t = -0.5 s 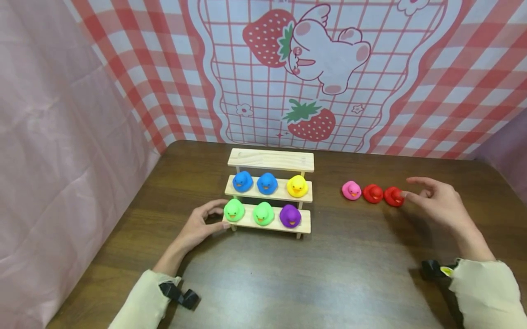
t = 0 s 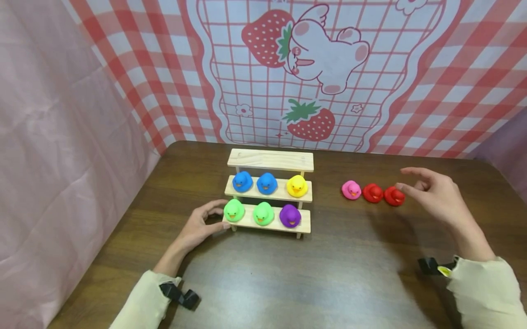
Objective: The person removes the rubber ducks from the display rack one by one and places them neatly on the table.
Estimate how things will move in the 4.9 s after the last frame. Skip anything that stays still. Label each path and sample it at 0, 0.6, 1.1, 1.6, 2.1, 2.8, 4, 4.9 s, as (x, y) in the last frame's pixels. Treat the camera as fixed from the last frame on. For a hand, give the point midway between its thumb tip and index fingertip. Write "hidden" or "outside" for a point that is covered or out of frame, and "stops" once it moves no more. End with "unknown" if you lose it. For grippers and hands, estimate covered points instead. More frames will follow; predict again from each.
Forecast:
yellow rubber duck: (297, 186) (297, 186) (297, 186) (297, 186) (297, 186) (297, 186) (303, 184) (335, 184)
right hand: (406, 178) (386, 171) (355, 172) (327, 175) (309, 180) (303, 185) (308, 184) (340, 185)

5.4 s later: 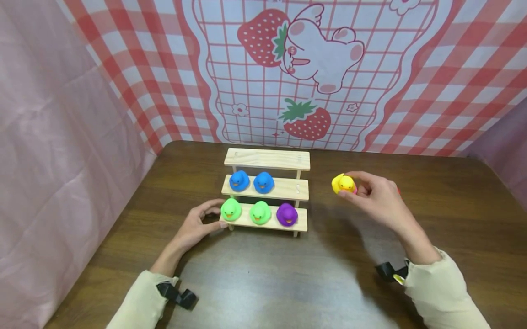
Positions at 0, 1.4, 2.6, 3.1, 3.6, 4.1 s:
yellow rubber duck: (343, 185) (357, 202) (350, 206) stops
right hand: (348, 185) (362, 203) (358, 206) (360, 204) (360, 198) (348, 190)

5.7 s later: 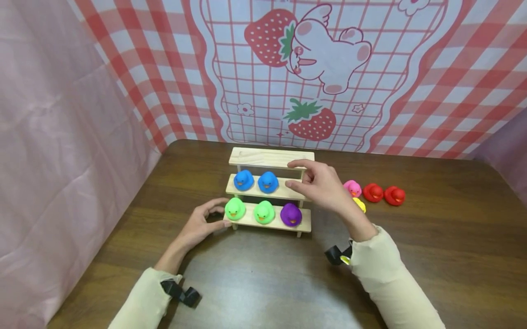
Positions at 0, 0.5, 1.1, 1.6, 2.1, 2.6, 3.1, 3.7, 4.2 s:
blue rubber duck: (268, 183) (268, 183) (268, 183) (268, 183) (268, 182) (270, 182) (279, 181) (298, 184) (311, 184)
right hand: (294, 175) (282, 176) (274, 178) (272, 182) (272, 181) (273, 182) (283, 181) (302, 184) (317, 184)

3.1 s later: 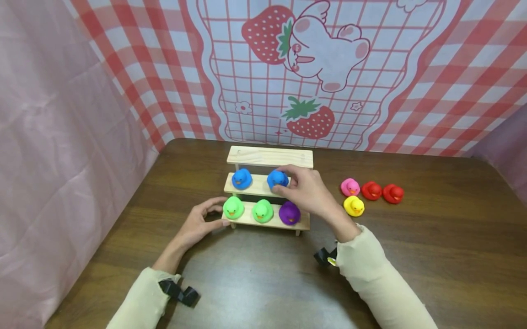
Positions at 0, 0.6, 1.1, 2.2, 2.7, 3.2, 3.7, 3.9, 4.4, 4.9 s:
blue rubber duck: (278, 180) (296, 183) (310, 183) (347, 185) (362, 186) (374, 190) (383, 196) (384, 198) (381, 206) (378, 207)
right hand: (282, 179) (301, 183) (316, 183) (353, 185) (368, 186) (381, 189) (391, 196) (392, 198) (388, 203) (384, 205)

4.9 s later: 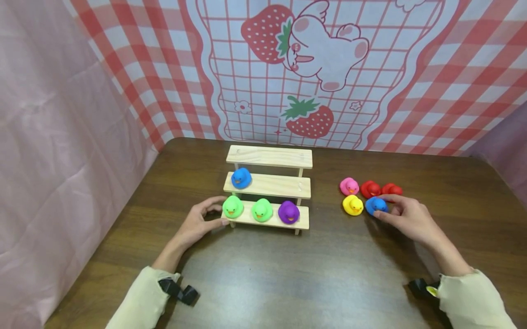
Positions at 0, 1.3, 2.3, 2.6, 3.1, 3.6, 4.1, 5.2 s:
right hand: (383, 204) (387, 199) (342, 190) (330, 187) (314, 182) (293, 179) (279, 178) (250, 175)

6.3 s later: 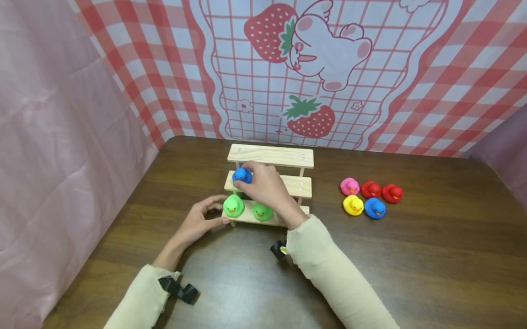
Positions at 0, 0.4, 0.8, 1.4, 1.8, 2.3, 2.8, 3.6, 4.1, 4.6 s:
blue rubber duck: (242, 176) (242, 177) (245, 176) (253, 175) (262, 177) (274, 179) (286, 181) (308, 183) (323, 183) (338, 187)
right hand: (245, 176) (245, 176) (247, 176) (256, 175) (266, 176) (277, 178) (290, 181) (312, 183) (328, 184) (343, 188)

